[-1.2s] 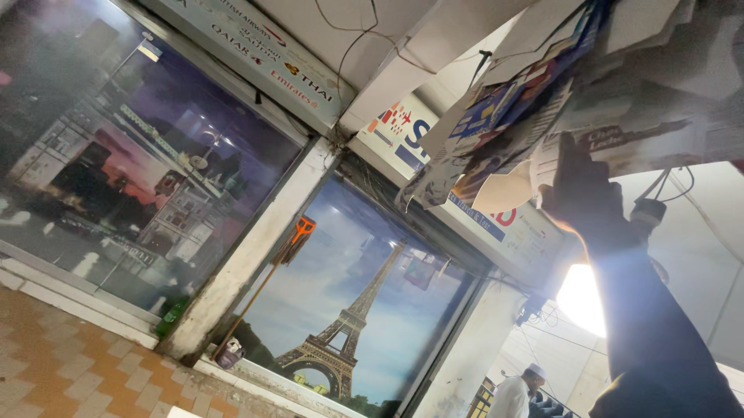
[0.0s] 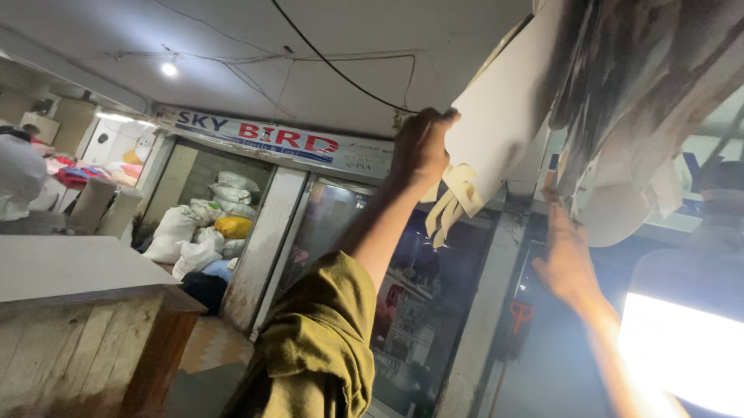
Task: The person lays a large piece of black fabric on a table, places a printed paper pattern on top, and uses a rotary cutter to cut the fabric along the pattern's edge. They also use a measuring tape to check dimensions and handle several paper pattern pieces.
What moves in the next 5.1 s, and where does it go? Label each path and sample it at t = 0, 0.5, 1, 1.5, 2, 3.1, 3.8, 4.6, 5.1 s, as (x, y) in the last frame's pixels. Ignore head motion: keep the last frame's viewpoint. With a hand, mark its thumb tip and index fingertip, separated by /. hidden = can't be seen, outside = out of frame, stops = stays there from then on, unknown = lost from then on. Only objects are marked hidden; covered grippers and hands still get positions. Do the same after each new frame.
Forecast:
bunch of cardboard pattern pieces: (500, 116) (484, 70) (491, 65) (503, 95) hidden hidden hidden hidden hidden
left hand: (439, 137)/(455, 116) (399, 45)/(422, 16) (408, 58)/(422, 35) (427, 109)/(449, 86) outside unknown
right hand: (535, 261)/(552, 194) (506, 264)/(513, 191) (528, 292)/(529, 217) (511, 390)/(481, 341) outside unknown

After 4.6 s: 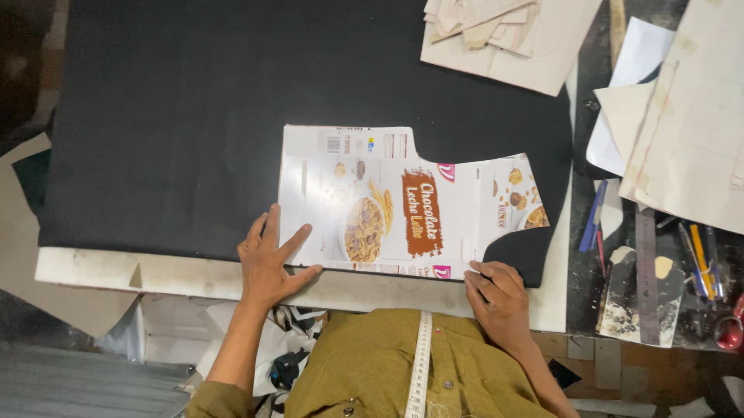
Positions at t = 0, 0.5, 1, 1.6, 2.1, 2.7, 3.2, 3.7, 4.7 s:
printed cereal-box pattern piece: (401, 209) (402, 207) (409, 208) (408, 210) (400, 207) (395, 203) (396, 206) (388, 204) (377, 206)
pale tailor's chalk: (663, 267) (663, 267) (663, 267) (663, 267) (661, 260) (549, 221) (545, 222) (536, 224) (477, 174)
white and yellow measuring tape: (421, 365) (421, 365) (421, 365) (421, 365) (421, 365) (421, 365) (410, 368) (491, 300) (358, 250)
left hand: (319, 268)/(309, 229) (320, 267)/(307, 232) (372, 248)/(351, 193) (372, 250)/(350, 194) (373, 248)/(350, 186) (378, 248)/(356, 183) (372, 245)/(350, 185) (372, 247)/(351, 185) (363, 242)/(351, 181)
right hand: (468, 281)/(469, 272) (468, 277)/(469, 269) (470, 280)/(472, 272) (472, 281)/(475, 271) (649, 264)/(665, 263) (553, 232)/(561, 221) (406, 332)/(417, 326) (479, 214)/(481, 200) (455, 161)/(459, 159)

